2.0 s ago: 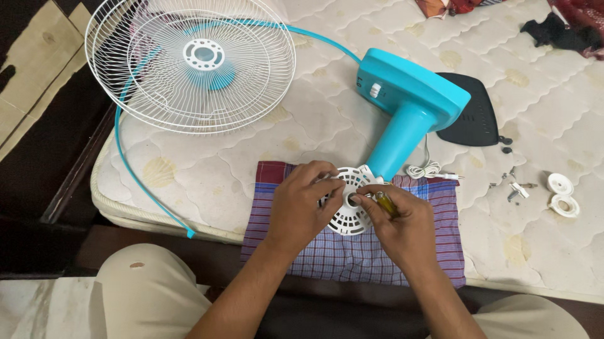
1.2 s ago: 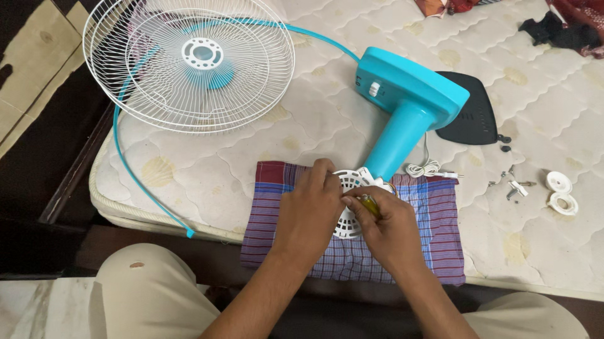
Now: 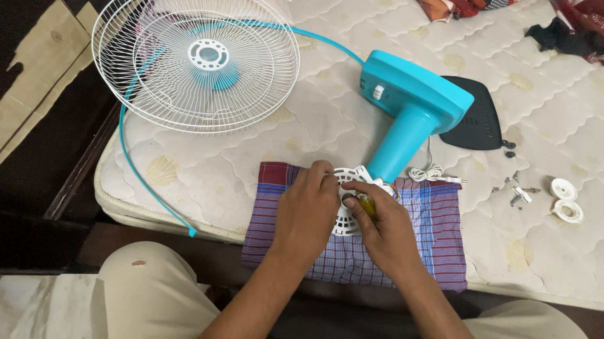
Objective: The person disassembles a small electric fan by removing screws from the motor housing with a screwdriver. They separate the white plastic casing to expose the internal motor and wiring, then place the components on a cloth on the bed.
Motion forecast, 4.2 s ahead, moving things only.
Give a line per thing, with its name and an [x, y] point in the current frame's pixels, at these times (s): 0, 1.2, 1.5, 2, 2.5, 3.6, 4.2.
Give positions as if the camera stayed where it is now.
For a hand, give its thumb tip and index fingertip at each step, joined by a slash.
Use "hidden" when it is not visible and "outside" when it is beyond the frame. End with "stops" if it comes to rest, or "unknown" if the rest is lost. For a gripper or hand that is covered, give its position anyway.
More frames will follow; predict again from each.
left hand: [329, 193]/[329, 186] [322, 192]/[322, 178] [323, 190]/[320, 181] [333, 189]/[340, 160] [333, 185]/[340, 163] [333, 191]/[341, 178] [325, 192]/[341, 180]

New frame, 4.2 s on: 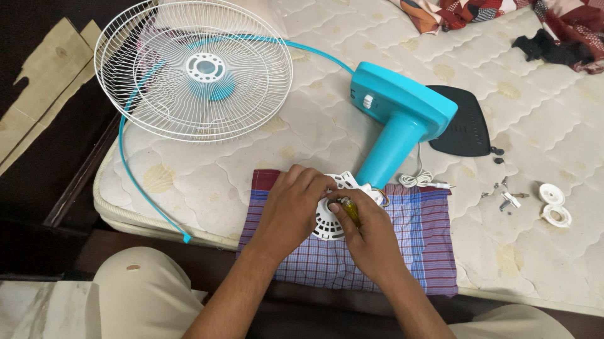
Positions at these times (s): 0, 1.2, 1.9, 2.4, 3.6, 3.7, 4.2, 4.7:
yellow-handled screwdriver: [350, 209] [356, 204] [367, 200] [369, 202] [437, 188] [471, 184] [521, 209] [522, 207]
left hand: [315, 198]/[330, 186] [334, 187]/[334, 182] [345, 194]/[344, 186] [346, 191]/[340, 181] [351, 197]/[345, 189] stops
right hand: [331, 207]/[329, 197] [337, 203]/[340, 188] [351, 196]/[349, 193] [349, 197]/[349, 186] [420, 176]/[415, 176] [451, 172]/[447, 175] [501, 204]/[503, 210] [504, 196]/[501, 201]

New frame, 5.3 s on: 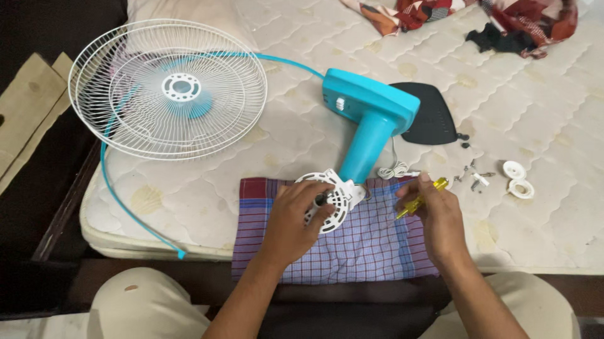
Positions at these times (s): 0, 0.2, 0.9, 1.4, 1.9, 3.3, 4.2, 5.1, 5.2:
yellow-handled screwdriver: [415, 202] [414, 205] [375, 210] [351, 227] [330, 232] [330, 239] [331, 229] [341, 225] [341, 224]
white fan motor housing: [324, 201] [325, 201] [314, 190] [303, 203] [300, 220] stops
left hand: [335, 207]/[332, 189] [350, 232]/[332, 193] [335, 211]/[312, 175] [325, 223]/[297, 186] [319, 237]/[293, 203] stops
right hand: [428, 175]/[402, 196] [426, 186]/[400, 206] [376, 216]/[368, 203] [354, 236]/[346, 223] [334, 240]/[325, 234] [324, 242]/[330, 235] [326, 238]/[328, 231] [342, 231]/[344, 222] [343, 230]/[345, 221]

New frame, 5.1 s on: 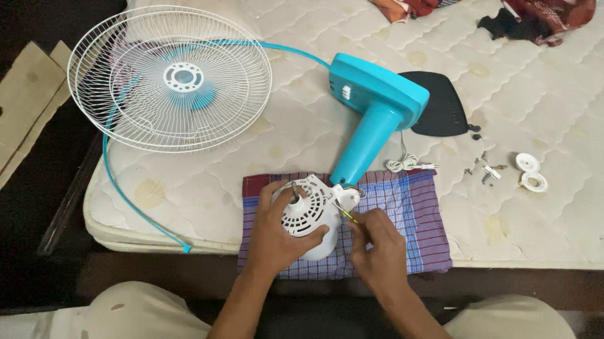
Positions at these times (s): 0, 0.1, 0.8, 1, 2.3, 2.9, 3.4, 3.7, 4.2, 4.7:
yellow-handled screwdriver: [351, 218] [352, 218] [346, 218] [348, 218] [357, 237] [342, 241] [330, 246] [329, 248] [326, 252] [325, 247]
white fan motor housing: [308, 214] [307, 214] [308, 213] [312, 214] [312, 207] [313, 205] [313, 208] [314, 209] [317, 210] [319, 205]
left hand: [325, 231]/[303, 193] [324, 232]/[302, 193] [324, 236]/[294, 183] [328, 238]/[287, 178] [335, 233]/[290, 183] [332, 234]/[291, 181] [326, 238]/[293, 183] [328, 242]/[292, 182] [324, 246]/[294, 184] [322, 242]/[299, 176]
right hand: [352, 224]/[354, 216] [353, 224]/[355, 215] [339, 225]/[343, 217] [342, 224]/[344, 218] [351, 244]/[352, 230] [337, 246]/[343, 234] [321, 257]/[329, 250] [322, 259]/[329, 249] [319, 262]/[328, 255] [319, 257]/[327, 253]

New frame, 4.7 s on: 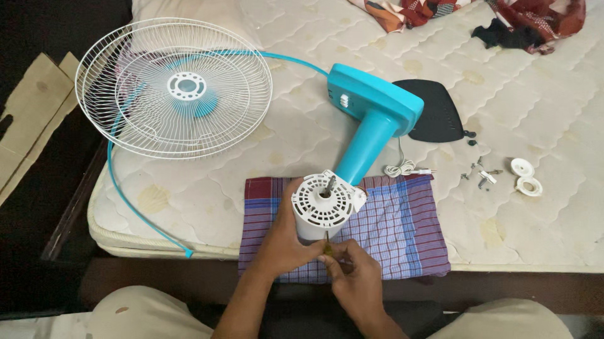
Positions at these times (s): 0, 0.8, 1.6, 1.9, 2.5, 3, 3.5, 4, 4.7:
yellow-handled screwdriver: [327, 248] [335, 247] [334, 248] [339, 246] [342, 249] [348, 242] [343, 242] [346, 241] [356, 240]
left hand: [325, 242]/[302, 179] [330, 249]/[308, 185] [332, 244]/[297, 179] [329, 245]/[309, 187] [333, 242]/[312, 185] [334, 242]/[310, 184] [333, 242]/[311, 185] [336, 240]/[314, 185] [335, 241]/[308, 185]
right hand: [322, 257]/[330, 253] [330, 251]/[339, 249] [327, 252]/[336, 249] [333, 250]/[341, 246] [335, 251]/[341, 248] [348, 252]/[351, 237] [336, 241]/[342, 235] [341, 244]/[343, 238] [352, 244]/[357, 239]

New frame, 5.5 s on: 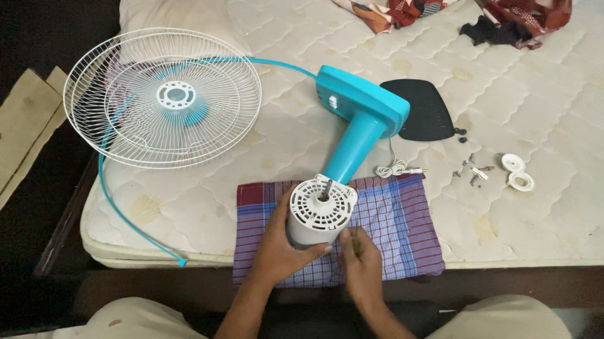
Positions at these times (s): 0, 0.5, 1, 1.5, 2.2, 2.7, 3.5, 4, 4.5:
yellow-handled screwdriver: [356, 243] [354, 240] [355, 241] [363, 249] [333, 254] [297, 250] [279, 233] [278, 234] [295, 242]
white fan motor housing: [319, 212] [321, 217] [317, 219] [321, 221] [326, 222] [328, 228] [317, 212] stops
left hand: [331, 250]/[298, 187] [332, 255]/[307, 197] [333, 251]/[296, 202] [336, 257]/[298, 198] [324, 257]/[301, 229] [293, 265]/[294, 246] [276, 238]/[281, 232] [280, 239]/[277, 230] [294, 248]/[295, 241]
right hand: [345, 232]/[339, 245] [348, 233]/[341, 225] [348, 234]/[346, 221] [379, 224]/[359, 225] [338, 250]/[342, 246] [326, 258]/[341, 223] [315, 232]/[330, 196] [318, 234]/[335, 199] [313, 236]/[330, 199]

